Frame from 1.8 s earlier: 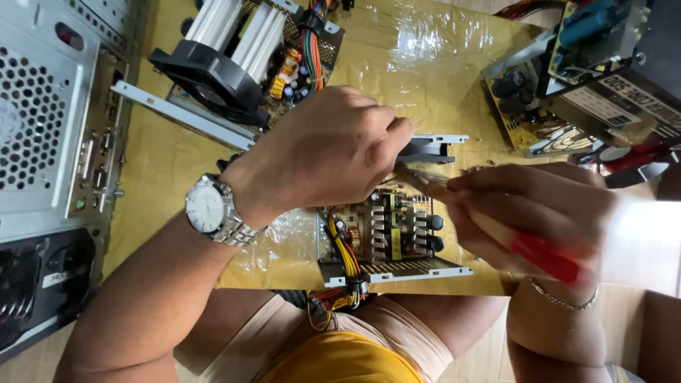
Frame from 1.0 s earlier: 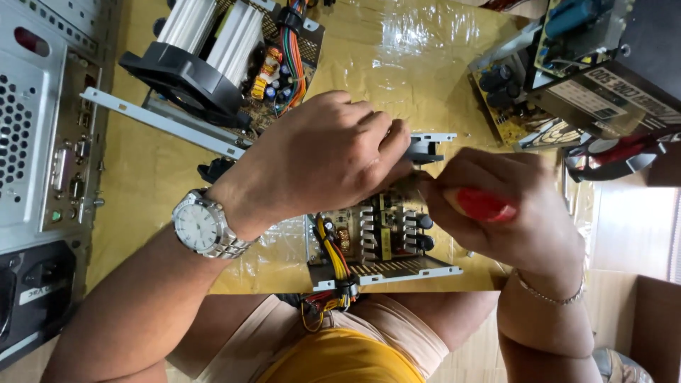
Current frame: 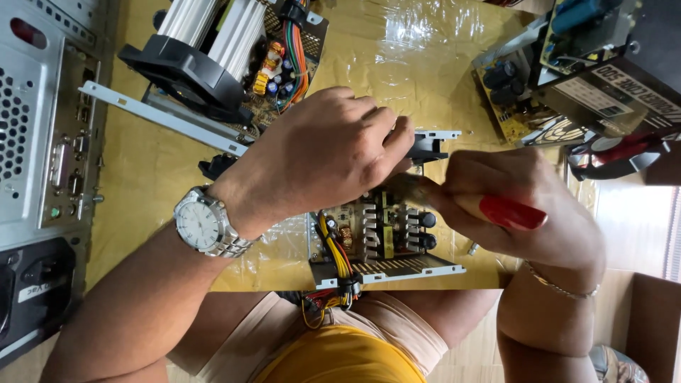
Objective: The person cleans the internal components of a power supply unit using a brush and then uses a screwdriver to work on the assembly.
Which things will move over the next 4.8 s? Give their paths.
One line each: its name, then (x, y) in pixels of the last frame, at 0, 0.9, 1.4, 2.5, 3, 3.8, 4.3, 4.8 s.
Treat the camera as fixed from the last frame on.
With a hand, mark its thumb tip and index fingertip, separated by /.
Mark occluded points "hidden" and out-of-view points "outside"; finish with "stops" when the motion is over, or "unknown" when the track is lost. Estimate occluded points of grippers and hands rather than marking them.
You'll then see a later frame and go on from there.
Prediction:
wooden paintbrush with red tip: (460, 202) (588, 187) (614, 171) (562, 340) outside outside outside outside
open power supply unit with yellow transformers: (377, 210) (397, 219) (466, 258) (469, 272) (492, 305) (446, 269) (436, 255) (434, 253)
left hand: (395, 134)/(391, 132) (380, 168)/(386, 125) (489, 264)/(468, 231) (418, 310)/(479, 311) (402, 345)/(394, 287) (371, 340)/(388, 288) (367, 333)/(378, 277) (367, 333)/(380, 276)
right hand: (421, 194)/(466, 207) (605, 156)/(616, 186) (605, 138)/(614, 171) (568, 360)/(554, 301) outside/(484, 370) (442, 373)/(446, 355) (463, 380)/(449, 359) outside/(418, 375)

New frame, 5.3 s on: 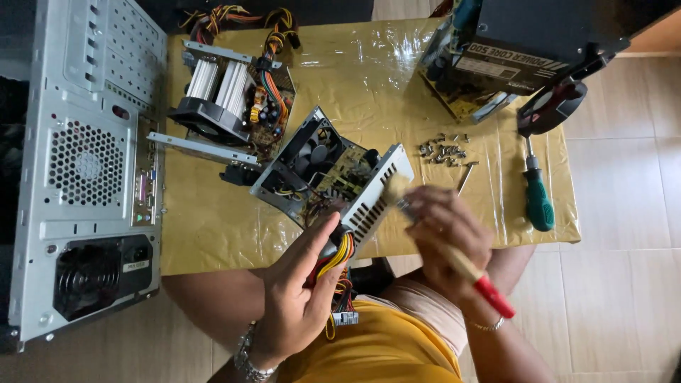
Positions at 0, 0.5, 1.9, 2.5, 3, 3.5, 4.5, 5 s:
wooden paintbrush with red tip: (447, 249) (512, 264) (504, 196) (448, 262) (392, 239) (386, 245) (371, 235) (365, 223)
open power supply unit with yellow transformers: (330, 179) (349, 191) (321, 185) (321, 185) (363, 187) (365, 189) (368, 192) (378, 193)
left hand: (338, 259)/(334, 214) (386, 268)/(383, 238) (207, 364)/(224, 360) (360, 247)/(328, 251) (415, 152)/(404, 145) (422, 155)/(381, 146) (418, 151)/(402, 140) (428, 155)/(407, 137)
right hand: (414, 225)/(410, 226) (474, 251)/(475, 226) (492, 193)/(474, 176) (406, 274)/(424, 244) (368, 235)/(380, 223) (367, 241)/(376, 238) (352, 225)/(362, 233) (343, 220)/(365, 224)

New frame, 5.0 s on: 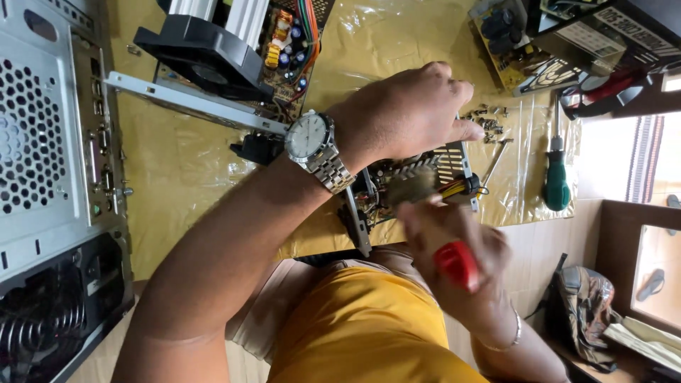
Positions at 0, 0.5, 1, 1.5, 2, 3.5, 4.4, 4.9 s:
wooden paintbrush with red tip: (431, 226) (437, 227) (499, 285) (476, 271) (467, 260) (437, 170) (450, 164) (477, 197)
left hand: (479, 137)/(448, 110) (480, 136)/(448, 111) (479, 134)/(444, 116) (479, 131)/(442, 111) (479, 130)/(445, 113) (461, 89)/(418, 86) (464, 92)/(421, 89) (472, 85)/(432, 107)
right hand: (400, 219)/(431, 226) (416, 218)/(438, 208) (474, 255)/(487, 254) (452, 248)/(464, 244) (452, 239)/(460, 242) (418, 182)/(405, 170) (434, 174)/(419, 160) (431, 198)/(438, 179)

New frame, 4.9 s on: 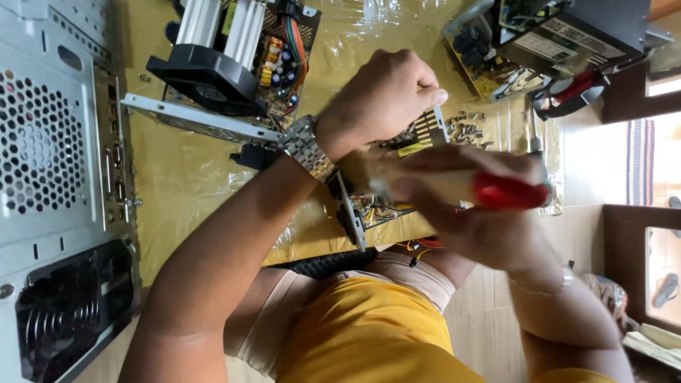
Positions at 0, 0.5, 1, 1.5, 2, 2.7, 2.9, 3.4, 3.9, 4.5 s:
wooden paintbrush with red tip: (445, 183) (424, 198) (472, 232) (444, 233) (428, 201) (397, 161) (407, 159) (393, 165) (454, 163) (418, 132)
left hand: (444, 94)/(410, 115) (447, 23)/(409, 100) (455, 88)/(410, 121) (451, 99)/(406, 117) (454, 80)/(407, 103) (461, 56)/(430, 103) (457, 56)/(428, 109) (445, 87)/(405, 109) (446, 98)/(406, 109) (432, 16)/(428, 124)
right hand: (406, 188)/(410, 169) (394, 201)/(397, 198) (434, 224)/(432, 218) (426, 224)/(433, 226) (408, 201)/(415, 179) (384, 162)/(394, 165) (382, 156)/(389, 158) (379, 162)/(385, 169) (437, 167)/(427, 149) (414, 123)/(430, 146)

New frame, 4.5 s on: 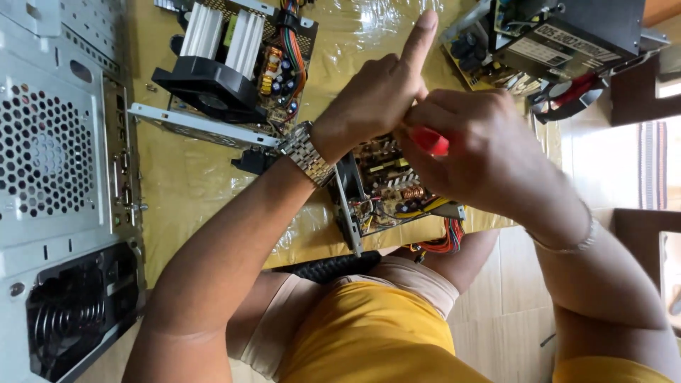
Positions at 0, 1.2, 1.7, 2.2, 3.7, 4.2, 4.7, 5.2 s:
wooden paintbrush with red tip: (415, 134) (606, 230) (539, 215) (510, 197) (523, 173) (518, 171) stops
open power supply unit with yellow transformers: (394, 179) (398, 180) (459, 194) (422, 188) (412, 192) (433, 209) (435, 202) (415, 210)
left hand: (426, 19)/(427, 125) (453, 110)/(402, 128) (460, 195)/(454, 161) (376, 258)/(390, 225) (363, 254)/(410, 226) (420, 264)/(433, 247) (432, 256)/(440, 240) (423, 269)/(422, 252)
right hand: (411, 125)/(427, 147) (600, 219)/(606, 215) (556, 232)/(559, 221) (519, 219)/(530, 208) (536, 188)/(541, 176) (540, 192)/(548, 179) (541, 181)/(559, 170) (550, 180)/(561, 172)

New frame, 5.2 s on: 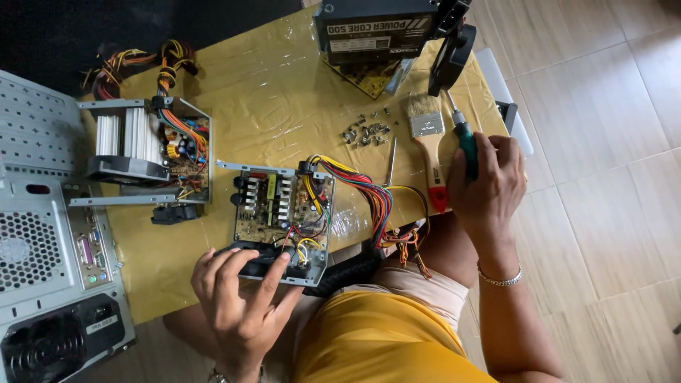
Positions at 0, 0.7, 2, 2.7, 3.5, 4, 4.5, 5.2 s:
open power supply unit with yellow transformers: (280, 220) (274, 218) (249, 231) (240, 226) (266, 197) stops
green-handled screwdriver: (462, 130) (383, 262) hidden hidden (404, 248) (400, 239) (398, 237) (402, 226)
left hand: (304, 272)/(285, 258) (301, 263)/(285, 252) (307, 271)/(275, 267) (301, 254)/(272, 247) (338, 210)/(310, 184) (334, 205)/(329, 190) stops
right hand: (463, 149)/(475, 136) (395, 254)/(406, 249) unknown

